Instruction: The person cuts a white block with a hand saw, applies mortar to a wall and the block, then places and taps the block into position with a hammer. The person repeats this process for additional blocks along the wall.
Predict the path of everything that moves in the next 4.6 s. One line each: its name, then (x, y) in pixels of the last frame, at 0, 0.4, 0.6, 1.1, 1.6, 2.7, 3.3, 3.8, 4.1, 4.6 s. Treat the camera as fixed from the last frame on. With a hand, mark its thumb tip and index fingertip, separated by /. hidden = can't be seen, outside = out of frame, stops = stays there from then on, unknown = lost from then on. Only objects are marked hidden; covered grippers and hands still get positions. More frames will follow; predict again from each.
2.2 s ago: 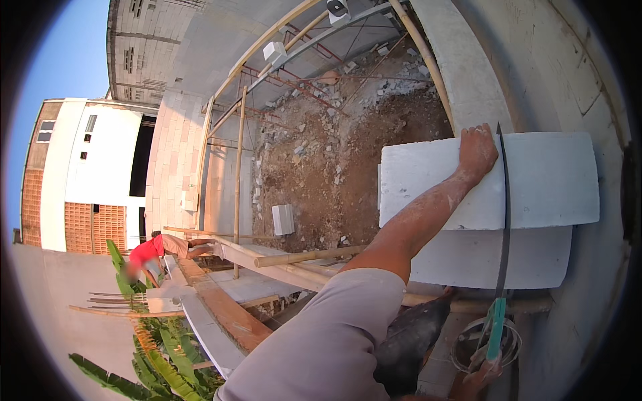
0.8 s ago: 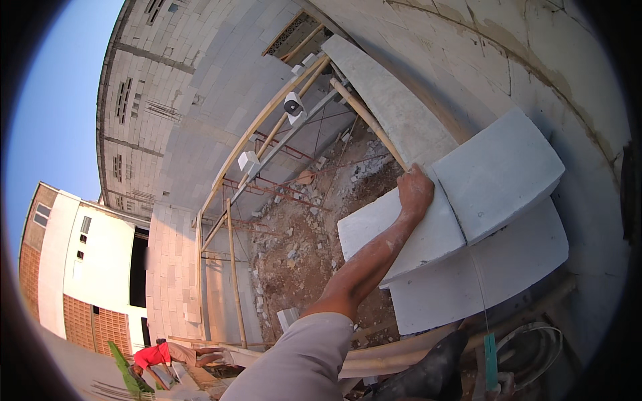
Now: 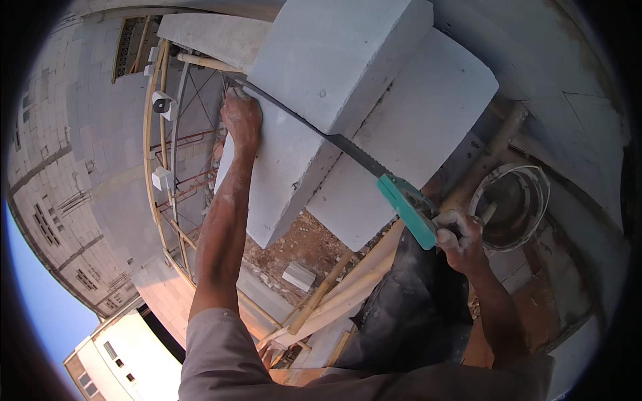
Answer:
hand saw with teal handle: (361, 158) (345, 147) (371, 162) (335, 137) (287, 122) (379, 189) (356, 143) (352, 140) (386, 173) (299, 132)
left hand: (248, 98)/(243, 98) (241, 91)/(236, 95) (244, 91)/(239, 95) (240, 92)/(234, 95) (256, 96)/(249, 98) (261, 98)/(254, 99) (241, 90)/(236, 95) (239, 89)/(233, 95) (239, 88)/(237, 95) (255, 96)/(249, 93)
right hand: (431, 233)/(433, 224) (418, 217)/(423, 209) (441, 235)/(440, 225) (371, 224)/(376, 185) (284, 189)/(314, 160) (449, 309)/(455, 283) (413, 225)/(413, 206) (416, 217)/(415, 196) (449, 240)/(444, 229) (339, 205)/(355, 153)

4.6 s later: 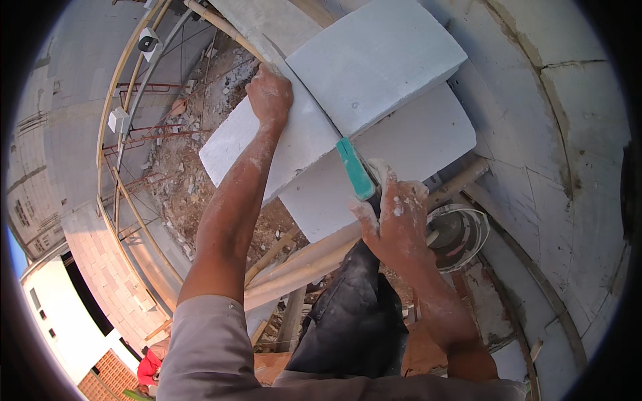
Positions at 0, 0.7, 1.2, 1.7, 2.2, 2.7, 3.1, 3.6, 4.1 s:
hand saw with teal handle: (338, 135) (319, 113) (356, 159) (383, 197) (359, 154) (352, 150) (350, 149) (370, 182) (403, 48)
white concrete block piece: (269, 138) (269, 138) (269, 138) (269, 138) (269, 138) (269, 138) (269, 138) (283, 147) (277, 148)
left hand: (277, 78)/(271, 73) (287, 79)/(285, 75) (291, 85)/(288, 80) (288, 86)/(282, 80) (282, 82)/(278, 79) (279, 79)/(271, 73) (272, 77)/(262, 76) (273, 80)/(266, 77) (221, 176)/(222, 176)
right hand: (354, 204)/(379, 168) (364, 177)/(390, 162) (402, 254)/(421, 243) (405, 264)/(417, 242) (390, 234)/(402, 224) (380, 213)/(389, 202) (374, 204)/(383, 196) (395, 262)/(405, 260) (438, 167)/(456, 142)

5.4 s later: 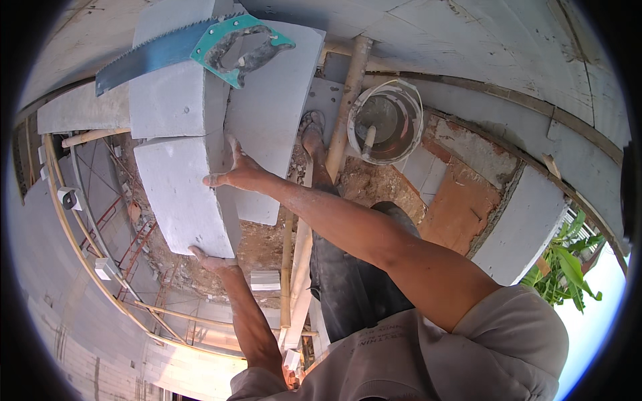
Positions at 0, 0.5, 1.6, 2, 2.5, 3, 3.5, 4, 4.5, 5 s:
white concrete block piece: (189, 195) (178, 191) (186, 167) stops
claw hammer with yellow handle: hidden hidden hidden hidden hidden (477, 269) (408, 267) (415, 247) (383, 279) (396, 263)
metal nail: hidden hidden hidden hidden hidden hidden hidden (475, 242) (535, 215) (559, 201)
left hand: (189, 246)/(197, 230) (169, 237)/(177, 230) (326, 199)/(318, 192) (332, 192)/(322, 186) (343, 193)/(330, 187) (337, 195)/(320, 191) (253, 219)/(238, 216) (468, 238)/(492, 233) (550, 202)/(554, 203) (554, 203)/(557, 203)
right hand: (206, 185)/(237, 139) (230, 205)/(238, 176) (580, 179)/(573, 163) unknown

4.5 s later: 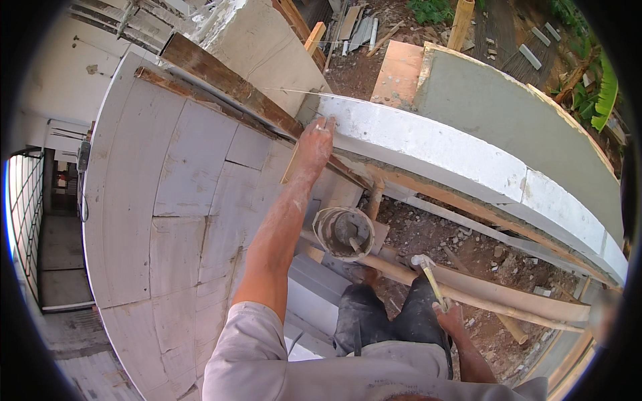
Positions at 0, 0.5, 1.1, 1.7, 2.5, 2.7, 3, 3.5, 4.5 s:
claw hammer with yellow handle: (433, 284) (410, 277) (376, 176) (357, 157) (377, 162) (346, 155) (349, 161) (337, 160) (343, 160)
metal nail: (316, 199) (326, 109) (327, 106) (330, 106) (333, 108) (329, 109) stops
left hand: (327, 134)/(330, 119) (330, 118)/(331, 108) (320, 111)/(325, 107) (319, 110)/(323, 108) (323, 124)/(326, 104) (321, 129)/(323, 107) (313, 137)/(321, 107) (313, 117)/(324, 108) (318, 124)/(328, 110)
right hand: (434, 304)/(442, 305) (412, 297)/(418, 298) (367, 188)/(369, 187) (345, 154)/(338, 160) (366, 157)/(359, 162) (343, 155)/(338, 161) (348, 158)/(338, 161) (338, 159)/(335, 165) (346, 161)/(344, 165)

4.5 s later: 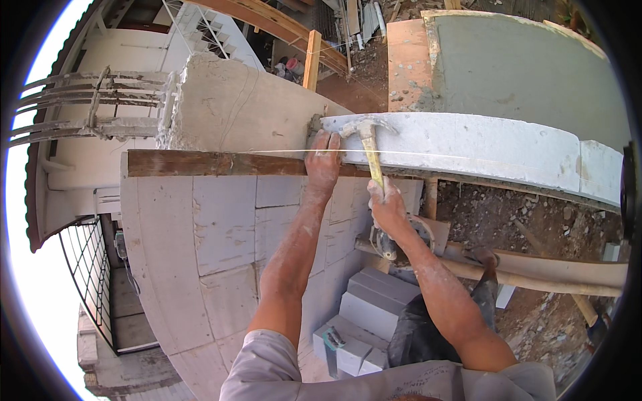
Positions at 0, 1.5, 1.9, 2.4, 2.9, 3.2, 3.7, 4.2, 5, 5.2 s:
claw hammer with yellow handle: (376, 175) (365, 189) (366, 182) (394, 182) (361, 178) (358, 179) (390, 180) (356, 181) (393, 181) (363, 177)
left hand: (332, 150)/(336, 134) (328, 150)/(330, 132) (328, 146)/(332, 127) (325, 142)/(330, 125) (326, 149)/(327, 124) (327, 146)/(327, 123) (321, 145)/(322, 124) stops
right hand: (372, 184)/(373, 186) (358, 188)/(356, 198) (361, 181)/(356, 192) (375, 182)/(370, 188) (358, 183)/(359, 190) (364, 178)/(363, 185) (372, 182)/(366, 190) (361, 182)/(362, 187) (378, 180)/(372, 188) (369, 175)/(367, 184)

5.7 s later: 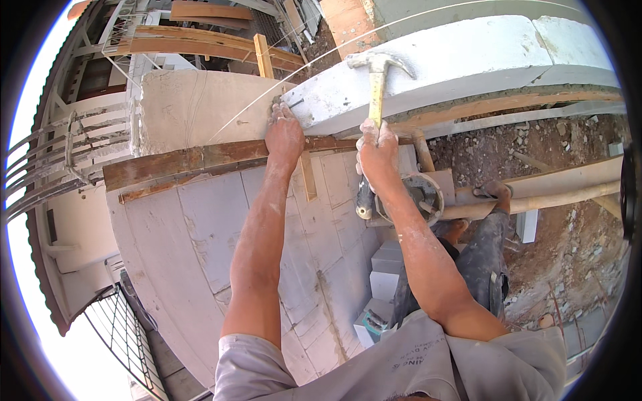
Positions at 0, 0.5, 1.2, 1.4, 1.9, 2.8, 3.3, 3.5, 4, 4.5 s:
claw hammer with yellow handle: (374, 122) (337, 135) (340, 133) (389, 111) (343, 134) (373, 118) (359, 129) (344, 141) (377, 118) (349, 134)
right hand: (355, 126)/(355, 134) (337, 135)/(345, 145) (343, 132)/(351, 140) (360, 121)/(361, 136) (347, 131)/(351, 144) (357, 121)/(359, 132) (352, 129)/(357, 144) (346, 133)/(349, 145) (366, 115)/(366, 128) (354, 129)/(358, 141)

